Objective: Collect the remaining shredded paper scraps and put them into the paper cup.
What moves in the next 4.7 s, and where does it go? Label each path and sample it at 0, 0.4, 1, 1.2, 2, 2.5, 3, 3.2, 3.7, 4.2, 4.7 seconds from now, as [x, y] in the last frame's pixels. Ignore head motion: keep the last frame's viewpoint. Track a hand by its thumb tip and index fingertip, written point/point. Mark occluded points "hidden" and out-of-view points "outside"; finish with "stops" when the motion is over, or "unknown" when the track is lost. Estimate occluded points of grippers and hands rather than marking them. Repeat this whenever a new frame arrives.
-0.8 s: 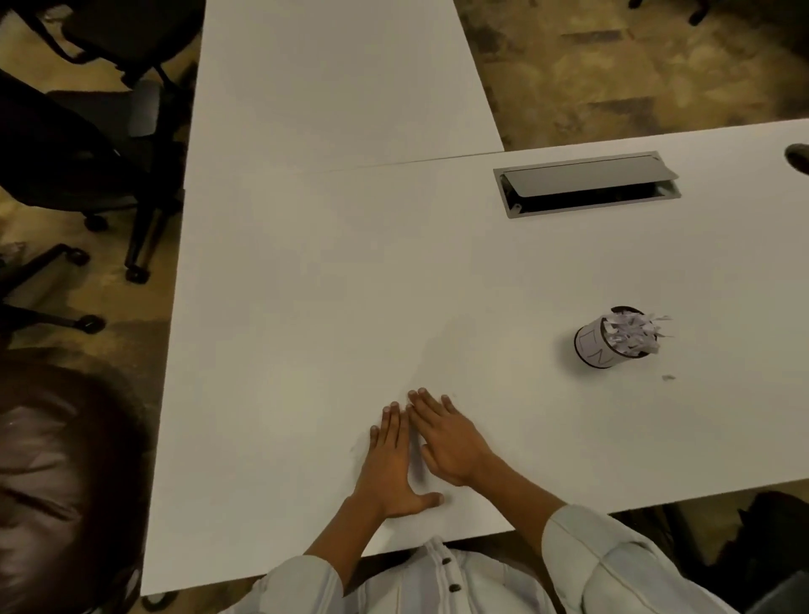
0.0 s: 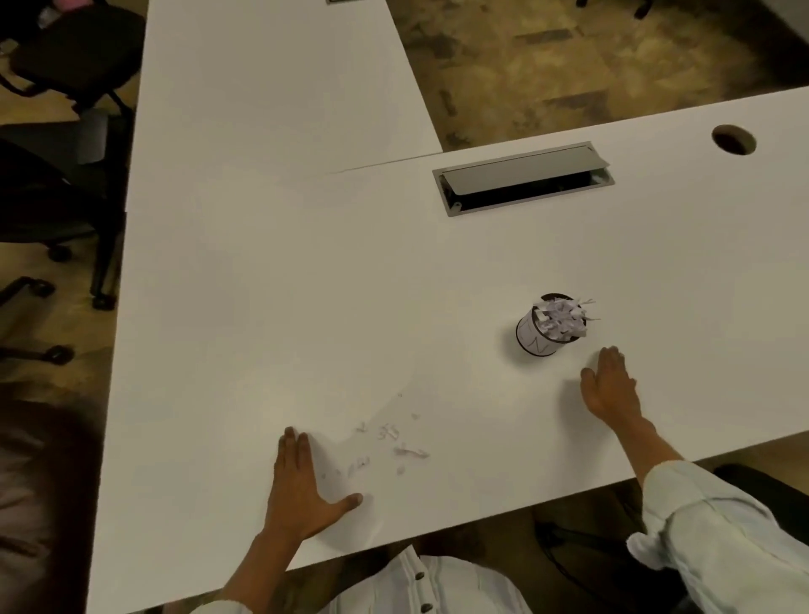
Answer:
shredded white paper scraps: [383, 446] [383, 446] [385, 448] [358, 462] [378, 452] [368, 442] [371, 453] [375, 459] [461, 392] [560, 315] hidden
left hand: [364, 493]/[300, 433] [390, 485]/[318, 430] [364, 488]/[290, 441] [395, 501]/[324, 444] [357, 501]/[302, 469] [374, 461]/[334, 426] [372, 466]/[372, 446] [373, 475]/[373, 456] [376, 441]/[378, 439] [546, 324]/[542, 323] [441, 346]/[439, 329]
right hand: [590, 375]/[608, 357] [466, 429]/[482, 394] [404, 413]/[399, 372] [395, 458]/[370, 420] [428, 467]/[429, 414] [381, 460]/[386, 405] [409, 500]/[381, 477] [404, 487]/[387, 471] [454, 419]/[441, 415] [576, 312]/[569, 304] [570, 326]/[569, 314]

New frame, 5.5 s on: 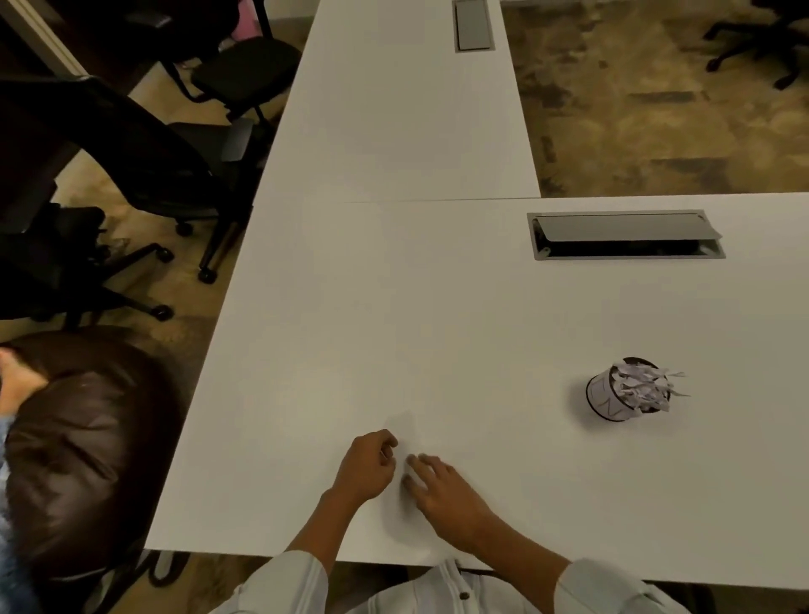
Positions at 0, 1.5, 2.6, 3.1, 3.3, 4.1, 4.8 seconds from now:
left hand: [390, 460]/[395, 448] [443, 482]/[446, 470] [628, 383]/[630, 371] [595, 387]/[600, 371] [596, 383]/[602, 370] [631, 408]/[641, 368] [641, 405]/[628, 334]
right hand: [427, 524]/[411, 486] [599, 429]/[605, 431] [686, 384]/[702, 387] [634, 412]/[648, 415] [653, 406]/[658, 406] [655, 387]/[646, 382] [632, 390]/[636, 388]

